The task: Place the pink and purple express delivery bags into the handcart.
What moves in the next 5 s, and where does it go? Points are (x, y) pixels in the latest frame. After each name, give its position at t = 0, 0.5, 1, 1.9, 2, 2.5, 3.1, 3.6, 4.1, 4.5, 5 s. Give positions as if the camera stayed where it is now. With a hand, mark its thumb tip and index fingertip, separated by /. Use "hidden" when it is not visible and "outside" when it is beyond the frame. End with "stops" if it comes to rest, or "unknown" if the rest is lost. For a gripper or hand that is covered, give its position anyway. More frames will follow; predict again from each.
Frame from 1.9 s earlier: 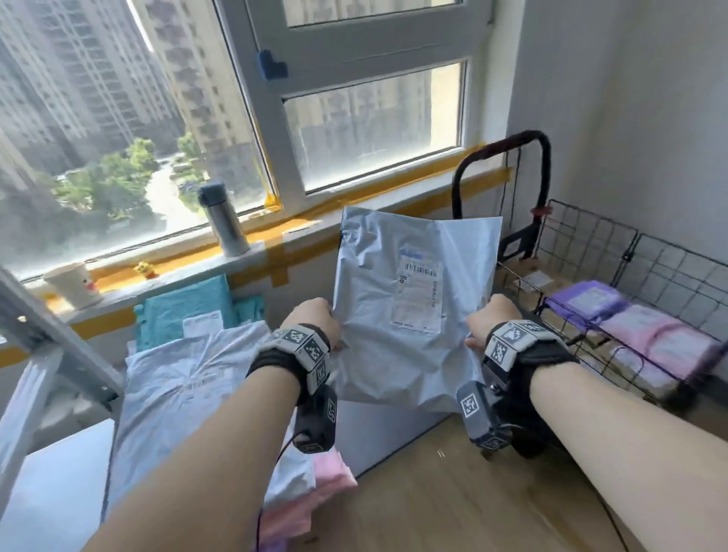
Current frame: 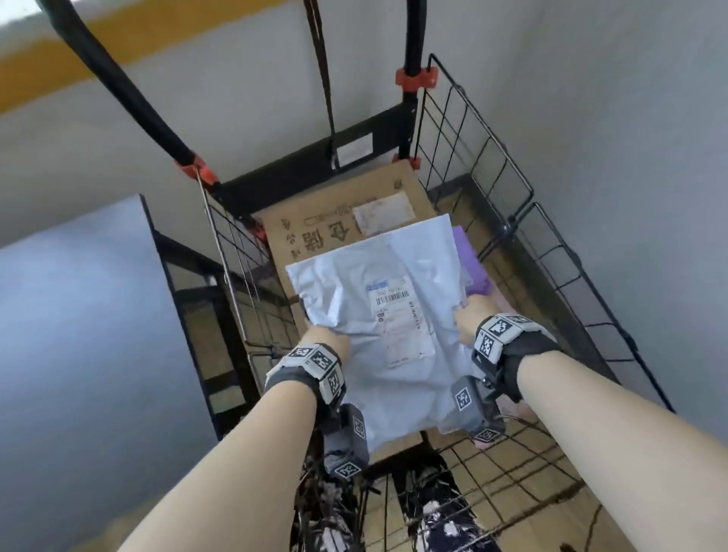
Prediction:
white delivery bag with blue-marked label: (389, 324) (377, 366) (376, 370) (383, 375) stops
left hand: (341, 338)/(330, 346) (342, 375)/(331, 377) (369, 377)/(362, 374) (279, 380)/(275, 374) (208, 424)/(207, 409) outside outside outside outside outside outside
right hand: (459, 313)/(463, 314) (431, 343)/(438, 339) (415, 366)/(400, 346) (330, 332)/(334, 327) (288, 357)/(296, 350) outside outside outside outside outside outside

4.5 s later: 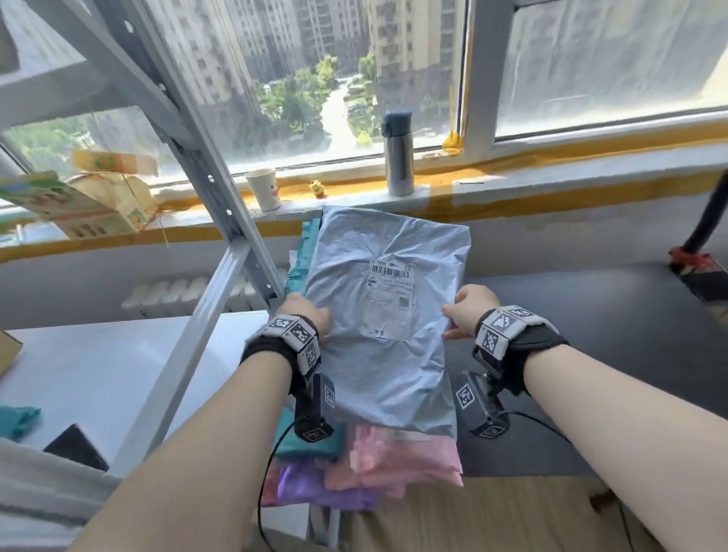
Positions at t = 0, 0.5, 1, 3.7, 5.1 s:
wrinkled white delivery bag: (387, 315) (648, 247) outside outside outside
left hand: (323, 310)/(298, 306) (571, 246)/(529, 239) outside outside outside
right hand: (447, 309)/(451, 314) outside outside outside outside

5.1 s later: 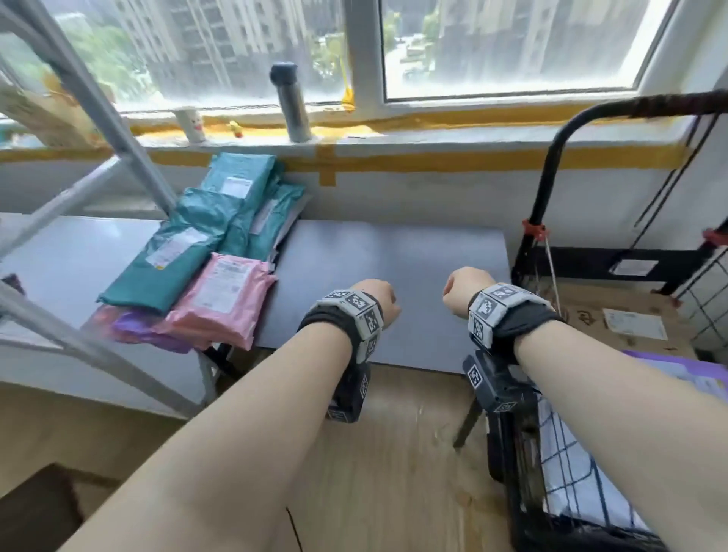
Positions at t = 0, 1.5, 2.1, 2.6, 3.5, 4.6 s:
puffy pink delivery bag: (227, 296) (234, 284) (252, 284) (254, 289) (355, 303) outside
flat pink delivery bag: (182, 327) (182, 327) (170, 272) (183, 280) (293, 268) outside
left hand: (396, 303)/(388, 305) (203, 304)/(223, 299) (204, 309)/(218, 293) (222, 309)/(232, 303) (313, 284)/(341, 270) (723, 331)/outside
right hand: (452, 297)/(447, 297) (237, 298)/(281, 264) (268, 291)/(310, 270) (273, 296)/(316, 273) (375, 308)/(433, 305) outside

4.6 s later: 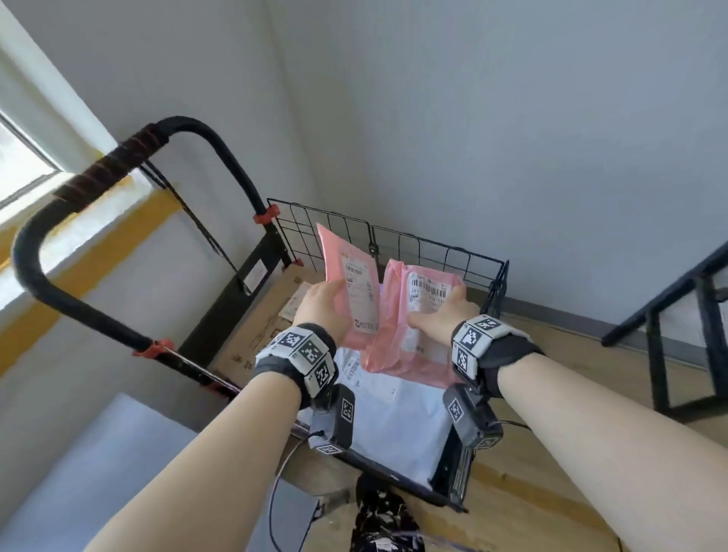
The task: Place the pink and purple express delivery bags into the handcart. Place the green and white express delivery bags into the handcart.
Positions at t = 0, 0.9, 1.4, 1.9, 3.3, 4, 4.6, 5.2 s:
puffy pink delivery bag: (416, 321) (441, 307) (445, 309) (444, 311) (464, 318) stops
flat pink delivery bag: (353, 285) (385, 287) (395, 306) (397, 305) (388, 308) stops
left hand: (339, 316)/(341, 275) (358, 300)/(375, 284) (369, 314)/(380, 301) (380, 330)/(383, 298) (346, 309)/(339, 301) outside unknown
right hand: (409, 317)/(461, 277) (434, 318)/(464, 307) (430, 334)/(445, 316) (429, 345)/(443, 313) (385, 292)/(384, 293) outside outside unknown

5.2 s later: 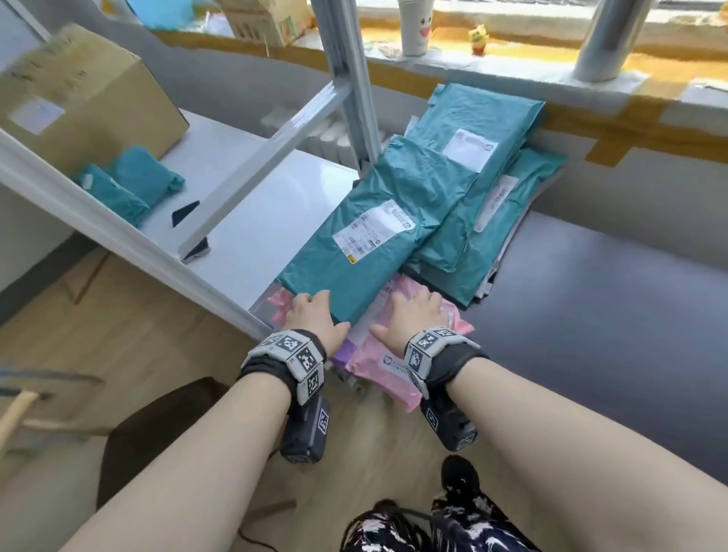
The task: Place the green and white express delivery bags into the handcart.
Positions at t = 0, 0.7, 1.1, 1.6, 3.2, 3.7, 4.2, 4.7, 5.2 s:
small pink delivery bag: (387, 353) (387, 353) (387, 353) (440, 353) hidden hidden outside outside outside
long green delivery bag: (373, 231) (423, 225) (501, 268) (533, 283) hidden outside outside outside outside
left hand: (346, 322)/(324, 293) (328, 312)/(329, 306) (412, 364)/(396, 335) (439, 387)/(410, 331) unknown
right hand: (375, 327)/(396, 308) (414, 273)/(431, 262) (510, 322)/(539, 299) (559, 335)/(574, 307) unknown

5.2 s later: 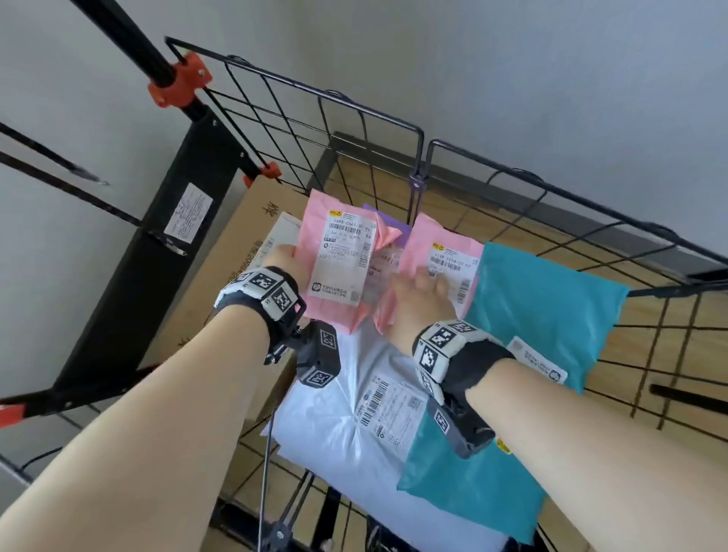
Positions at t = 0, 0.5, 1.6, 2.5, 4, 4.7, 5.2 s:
flat pink delivery bag: (438, 271) (446, 285) (446, 285) (446, 285) (446, 285) hidden hidden
small pink delivery bag: (339, 259) (318, 229) (288, 278) (288, 278) (288, 278) hidden hidden
long green delivery bag: (523, 359) (523, 359) (516, 374) (363, 315) (235, 395) stops
left hand: (307, 247)/(306, 267) (338, 269)/(320, 222) (365, 321)/(365, 317) (295, 336)/(282, 317) (269, 353)/(263, 337) unknown
right hand: (388, 317)/(390, 272) (371, 302)/(364, 260) (435, 351)/(483, 297) (356, 338)/(408, 286) (354, 347)/(363, 369) unknown

